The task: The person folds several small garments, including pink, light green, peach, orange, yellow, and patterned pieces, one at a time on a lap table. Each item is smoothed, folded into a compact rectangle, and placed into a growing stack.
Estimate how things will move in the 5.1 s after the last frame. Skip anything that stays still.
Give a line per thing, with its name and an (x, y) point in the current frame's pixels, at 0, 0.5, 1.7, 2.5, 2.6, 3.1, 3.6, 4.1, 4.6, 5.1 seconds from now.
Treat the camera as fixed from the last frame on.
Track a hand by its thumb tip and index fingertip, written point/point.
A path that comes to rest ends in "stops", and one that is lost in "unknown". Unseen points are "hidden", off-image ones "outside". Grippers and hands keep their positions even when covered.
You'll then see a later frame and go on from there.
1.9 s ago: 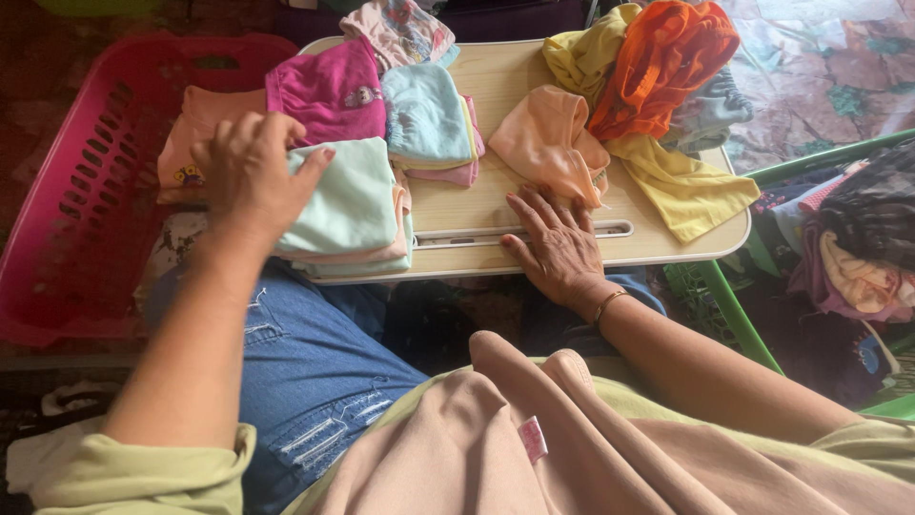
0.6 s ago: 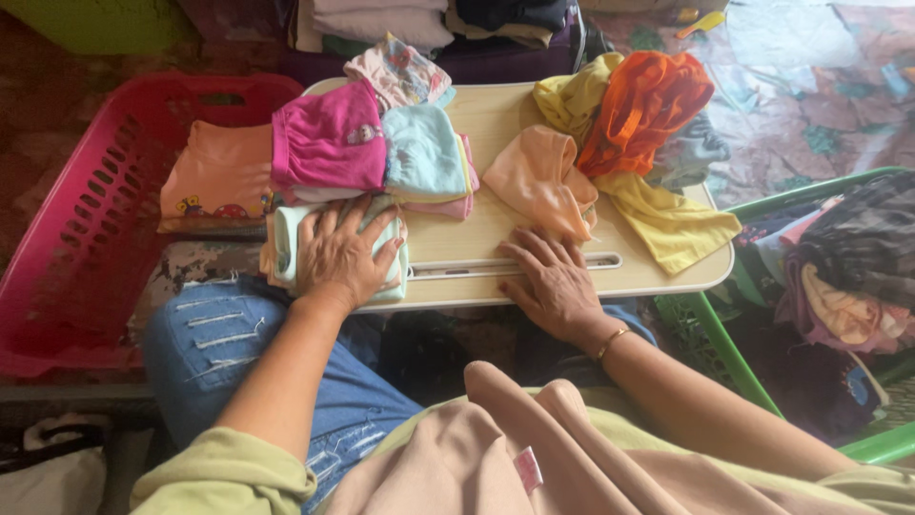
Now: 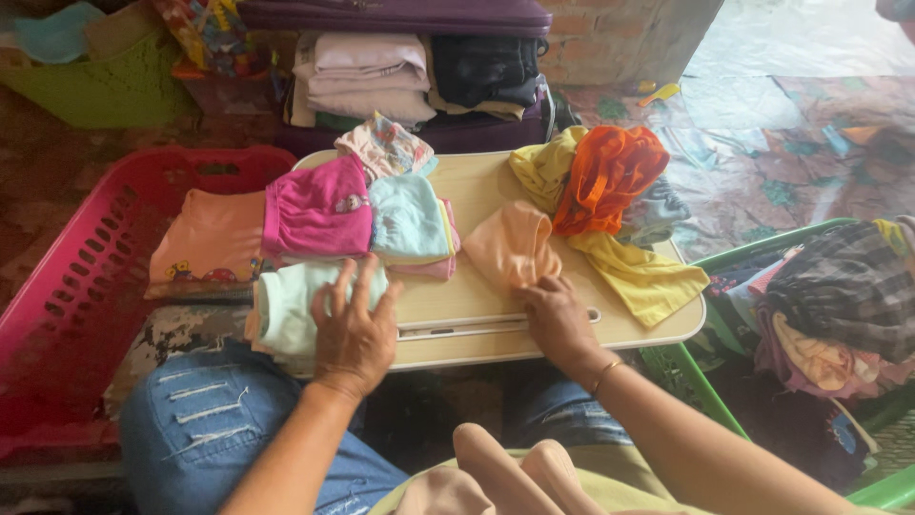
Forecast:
peach underpants with leaf print: (515, 248) (499, 308) (500, 317) (516, 279) (511, 265) (469, 257) (536, 188) (515, 180) (465, 231) (517, 220)
left hand: (389, 312)/(394, 285) (482, 333)/(473, 317) (496, 354)/(482, 324) (458, 271)/(458, 276) (454, 230)/(453, 230) (541, 168)/(531, 153) (434, 178)/(437, 165) (384, 129)/(412, 95) (376, 120)/(406, 116) (402, 161)/(422, 161)
right hand: (528, 304)/(515, 293) (511, 310)/(495, 310) (490, 341)/(476, 309) (576, 256)/(581, 239) (585, 242)/(589, 229) (552, 179)/(546, 161) (661, 138)/(665, 121) (690, 146)/(689, 136) (649, 234)/(655, 198) (708, 202)/(711, 183)

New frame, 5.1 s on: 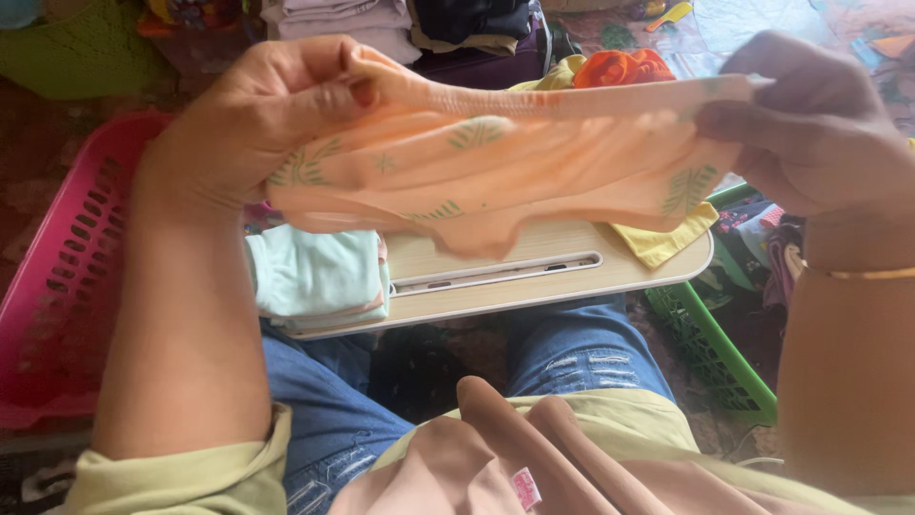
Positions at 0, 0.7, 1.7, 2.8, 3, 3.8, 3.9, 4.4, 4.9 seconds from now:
peach underpants with leaf print: (500, 157) (514, 222) (513, 234) (533, 250) (553, 271) (503, 230) (502, 233) (517, 267) (497, 286)
left hand: (361, 96)/(387, 96) (426, 213)/(428, 207) (468, 273)/(466, 266) (449, 250)/(471, 252) (445, 218)/(480, 225) (459, 203)/(442, 191) (460, 227)/(459, 207) (438, 185)/(433, 208) (410, 236)/(395, 264)
right hand: (714, 121)/(719, 98) (610, 222)/(612, 207) (556, 273)/(549, 262) (609, 210)/(557, 209) (579, 231)/(542, 244) (551, 305)/(555, 272) (552, 294)/(552, 260) (598, 228)/(605, 207) (614, 247)/(610, 249)

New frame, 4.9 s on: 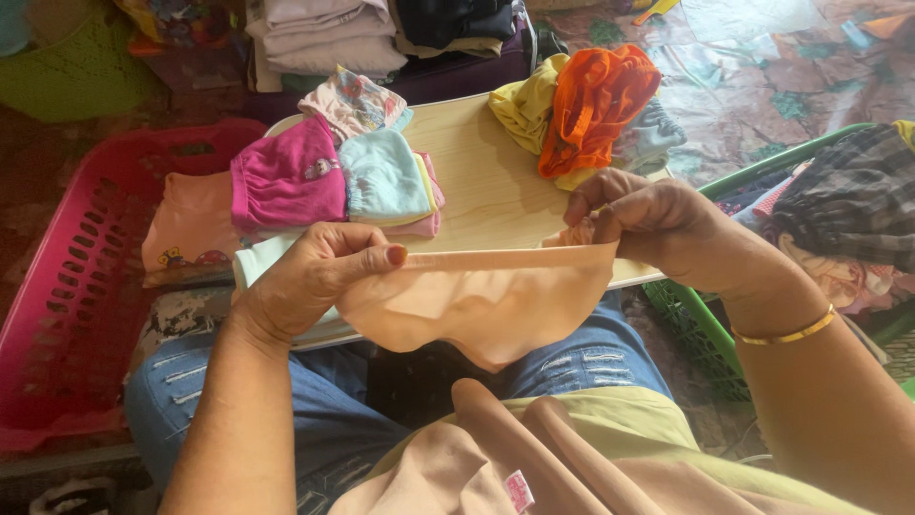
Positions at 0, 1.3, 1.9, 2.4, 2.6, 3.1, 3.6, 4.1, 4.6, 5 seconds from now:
peach underpants with leaf print: (486, 298) (506, 269) (489, 168) (499, 245) (514, 161) (526, 270) (514, 192) (523, 270) (518, 251) (524, 261)
left hand: (396, 251)/(383, 279) (339, 217)/(329, 243) (366, 126)/(343, 152) (379, 119)/(363, 149) (386, 87)/(369, 112) (453, 296)/(437, 294) (399, 128)/(389, 127) (434, 298)/(441, 289) (449, 201)/(451, 195) (513, 226)/(508, 218)
right hand: (602, 254)/(597, 257) (688, 197)/(668, 226) (681, 126)/(666, 113) (634, 170)/(635, 148) (660, 129)/(687, 109) (629, 290)/(653, 287) (626, 151)/(652, 146) (653, 280)/(643, 253) (596, 197)/(605, 170) (581, 249)/(583, 248)

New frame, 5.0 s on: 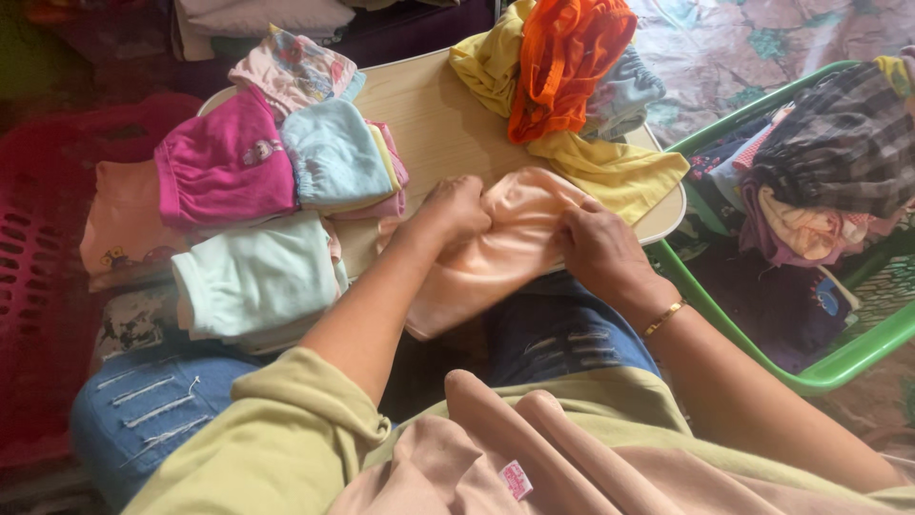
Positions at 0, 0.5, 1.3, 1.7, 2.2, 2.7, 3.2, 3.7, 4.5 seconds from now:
peach underpants with leaf print: (500, 246) (504, 268) (499, 142) (497, 188) (484, 192) (502, 226) (491, 209) (480, 227) (256, 268)
left hand: (486, 209)/(480, 199) (474, 223)/(505, 226) (480, 177)/(485, 146) (466, 209)/(457, 225) (470, 216)/(457, 203) (471, 255)/(463, 231) (457, 192)/(444, 211) (463, 227)/(423, 223) (197, 261)/(136, 248)
right hand: (559, 232)/(561, 230) (562, 207)/(551, 249) (550, 185)/(544, 162) (544, 208)/(539, 205) (532, 257)/(524, 216) (553, 243)/(554, 234) (539, 177)/(546, 174) (507, 219)/(530, 199) (333, 260)/(341, 236)

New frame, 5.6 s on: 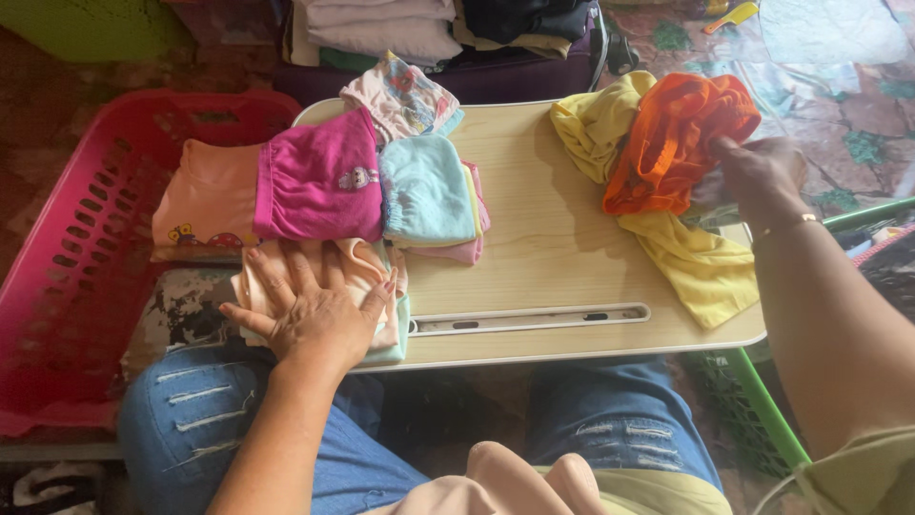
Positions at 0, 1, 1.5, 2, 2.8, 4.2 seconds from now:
peach underpants with leaf print: (317, 290) (336, 324) stops
bright orange underpants: (678, 140) (548, 266) (559, 206) (574, 210) (518, 293) (550, 345)
left hand: (387, 284)/(327, 231) (577, 192)/(587, 207) (561, 183)/(562, 188) (518, 165)/(481, 169) (611, 212)/(536, 202) (481, 302)/(445, 307)
right hand: (719, 142)/(719, 158) (659, 153)/(674, 160) (679, 177)/(665, 170) (697, 144)/(687, 143) (666, 302)/(618, 294) (686, 322)/(700, 344)

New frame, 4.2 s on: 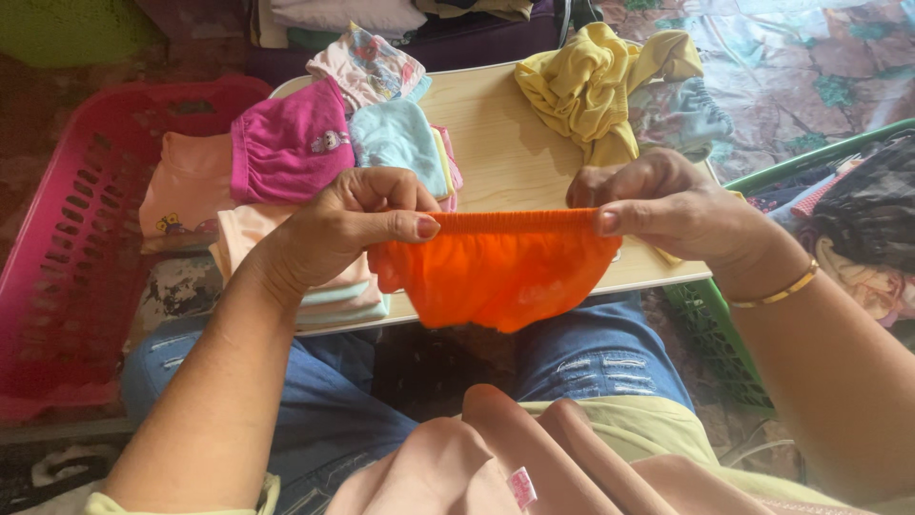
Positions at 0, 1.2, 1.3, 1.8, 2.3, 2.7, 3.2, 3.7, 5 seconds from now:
bright orange underpants: (497, 266) (519, 255) (522, 253) (525, 259) (522, 233) (507, 247) (495, 256) (504, 290) (523, 225)
left hand: (427, 227)/(396, 234) (467, 313)/(466, 295) (468, 314)/(465, 292) (457, 263)/(447, 245) (517, 217)/(501, 203) (496, 214)/(473, 205) (466, 217)/(486, 213) (508, 275)/(518, 251) (508, 261)/(505, 235)
right hand: (603, 222)/(621, 244) (609, 283)/(601, 270) (616, 280)/(614, 268) (619, 228)/(609, 209) (554, 238)/(553, 227) (556, 256)/(557, 248) (523, 234)/(536, 259) (541, 220)/(511, 230) (554, 260)/(537, 251)

